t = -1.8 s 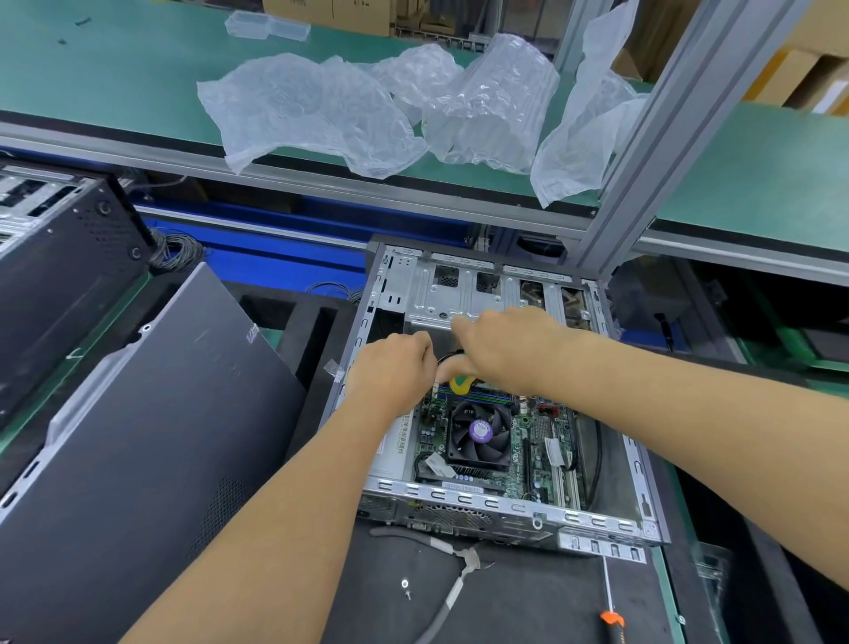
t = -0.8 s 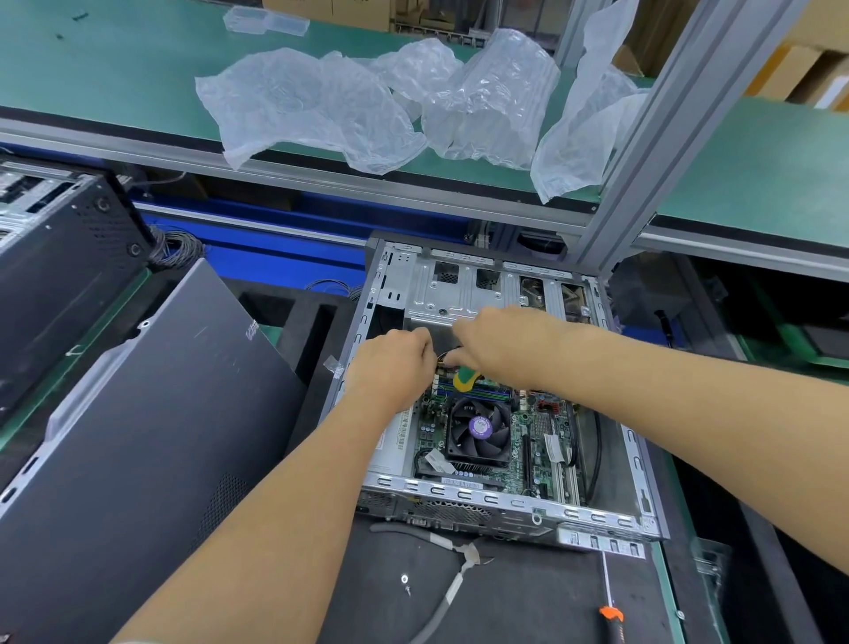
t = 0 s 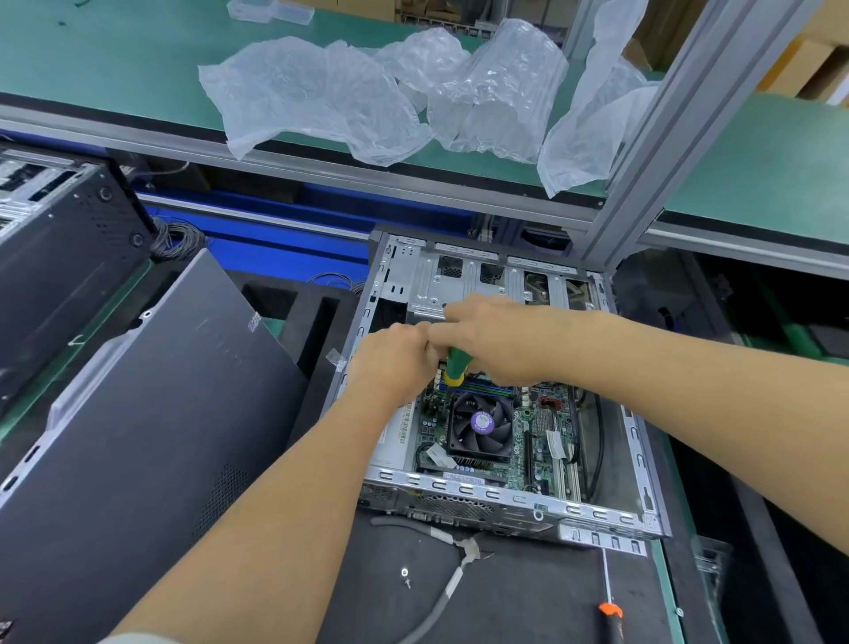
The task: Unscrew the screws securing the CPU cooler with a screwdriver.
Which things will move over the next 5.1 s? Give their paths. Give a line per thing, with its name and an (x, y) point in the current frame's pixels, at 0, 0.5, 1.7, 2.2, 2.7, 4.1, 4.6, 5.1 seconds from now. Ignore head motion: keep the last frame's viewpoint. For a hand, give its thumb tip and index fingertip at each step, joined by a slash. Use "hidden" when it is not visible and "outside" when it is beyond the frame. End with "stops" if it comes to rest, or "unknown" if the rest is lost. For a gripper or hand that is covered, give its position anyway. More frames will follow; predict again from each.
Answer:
green and yellow screwdriver: (456, 365) (454, 369) (454, 363) (460, 366) (462, 365) (458, 370) (508, 352) (527, 405)
right hand: (468, 357)/(436, 344) (452, 374)/(438, 355) (461, 363)/(440, 343) (467, 361)/(447, 354) (463, 373)/(443, 343) (467, 348)/(434, 354) (507, 345)/(520, 329) (537, 394)/(551, 386)

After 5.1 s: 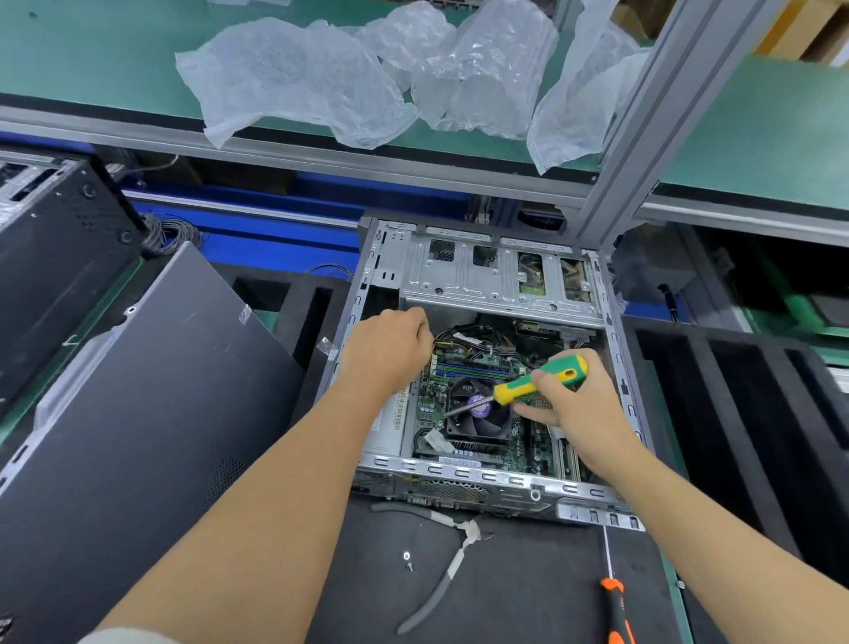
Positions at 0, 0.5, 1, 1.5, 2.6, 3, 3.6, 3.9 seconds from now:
green and yellow screwdriver: (523, 386) (495, 382) (477, 369) (481, 364) (456, 369) (457, 369) (448, 376) (454, 398)
right hand: (533, 376)/(546, 367) (484, 381)/(504, 358) (457, 376)/(479, 352) (458, 362)/(498, 348) (436, 364)/(466, 325) (445, 357)/(465, 324) (439, 371)/(439, 323) (425, 370)/(483, 371)

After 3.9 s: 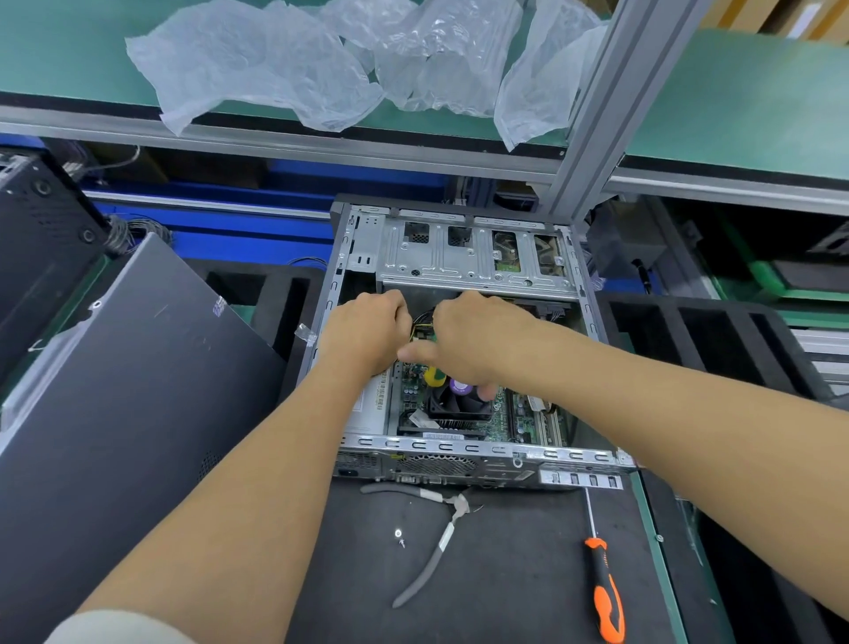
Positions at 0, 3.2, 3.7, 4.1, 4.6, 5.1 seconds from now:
green and yellow screwdriver: (434, 374) hidden (432, 380) (437, 369) (443, 355) (426, 347)
left hand: (399, 307)/(396, 317) (389, 315)/(392, 316) (394, 311)/(395, 315) (392, 321)/(399, 321) (448, 357)/(458, 311) (440, 355)/(420, 332)

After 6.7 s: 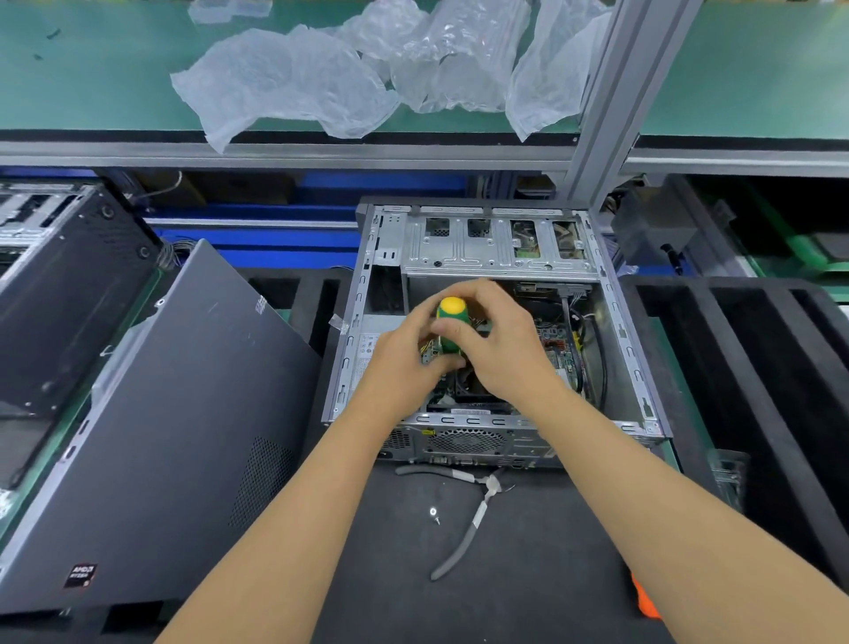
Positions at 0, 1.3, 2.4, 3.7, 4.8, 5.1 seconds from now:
left hand: (462, 357)/(457, 291) (463, 349)/(458, 318) (462, 353)/(440, 340) (468, 357)/(451, 333) (456, 352)/(440, 339) (467, 350)/(458, 321)
right hand: (435, 322)/(437, 298) (441, 323)/(435, 299) (425, 335)/(438, 306) (431, 333)/(437, 306) (428, 342)/(431, 292) (450, 330)/(434, 307)

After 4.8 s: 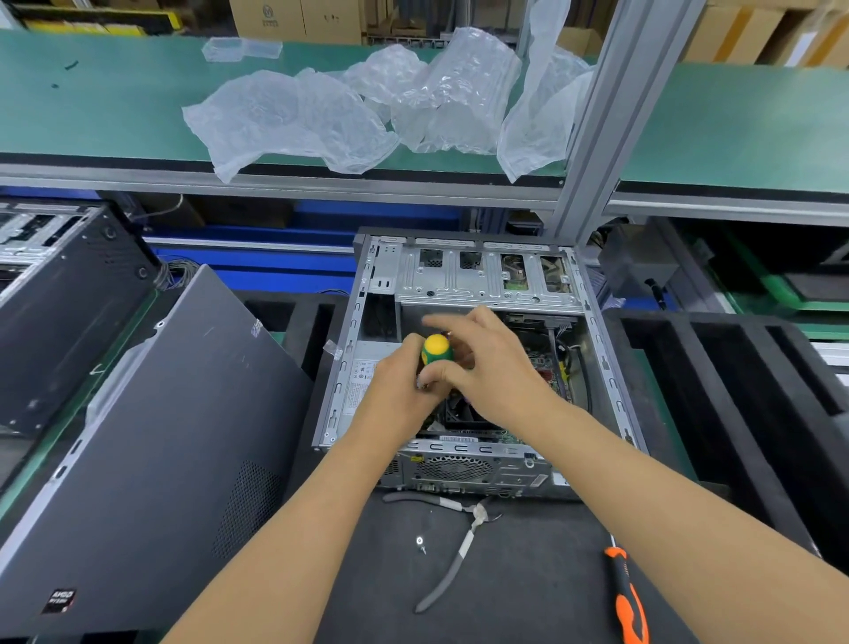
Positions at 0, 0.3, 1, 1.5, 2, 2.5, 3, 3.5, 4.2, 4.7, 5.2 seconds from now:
left hand: (445, 379)/(431, 366) (456, 378)/(448, 350) (452, 376)/(444, 345) (454, 388)/(441, 363) (452, 381)/(431, 358) (456, 382)/(431, 361) (451, 384)/(431, 372) (453, 385)/(429, 373) (454, 385)/(442, 356) (460, 386)/(439, 370) (460, 386)/(435, 370)
right hand: (418, 370)/(423, 321) (440, 359)/(425, 336) (431, 349)/(414, 331) (421, 360)/(419, 342) (422, 356)/(423, 334) (419, 365)/(434, 341) (412, 363)/(447, 336) (413, 370)/(445, 337) (452, 363)/(440, 340) (448, 367)/(439, 339) (445, 375)/(433, 352)

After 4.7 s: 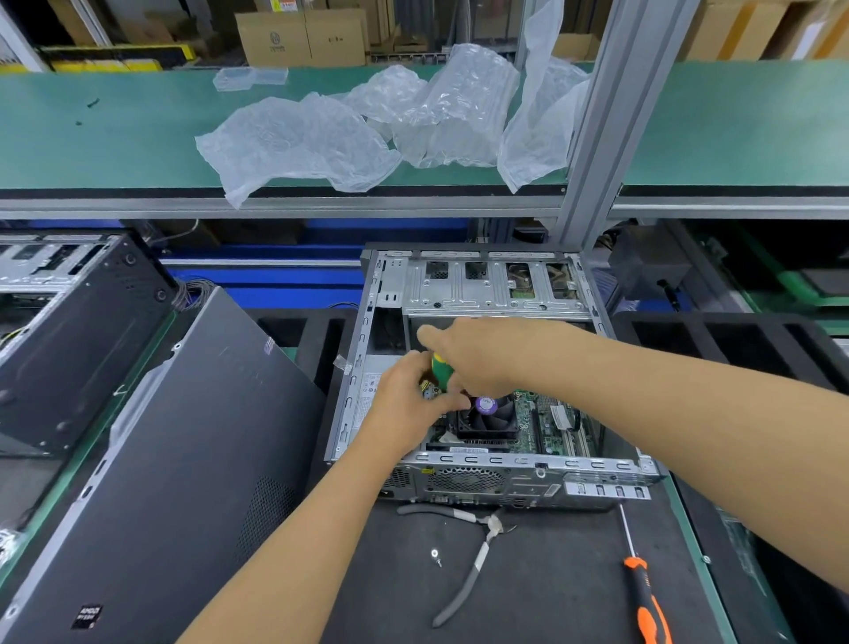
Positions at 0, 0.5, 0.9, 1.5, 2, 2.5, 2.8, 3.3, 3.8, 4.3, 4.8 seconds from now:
green and yellow screwdriver: (442, 372) (444, 370) (439, 364) (444, 370) (448, 375) (448, 377) (448, 368) (447, 368) (441, 361) (457, 364) (451, 369)
right hand: (455, 378)/(445, 351) (452, 387)/(440, 364) (433, 383)/(448, 348) (453, 381)/(443, 361) (452, 385)/(444, 358) (460, 390)/(448, 366) (443, 388)/(458, 353) (442, 385)/(458, 350) (430, 382)/(452, 347) (437, 380)/(470, 352) (434, 384)/(462, 356)

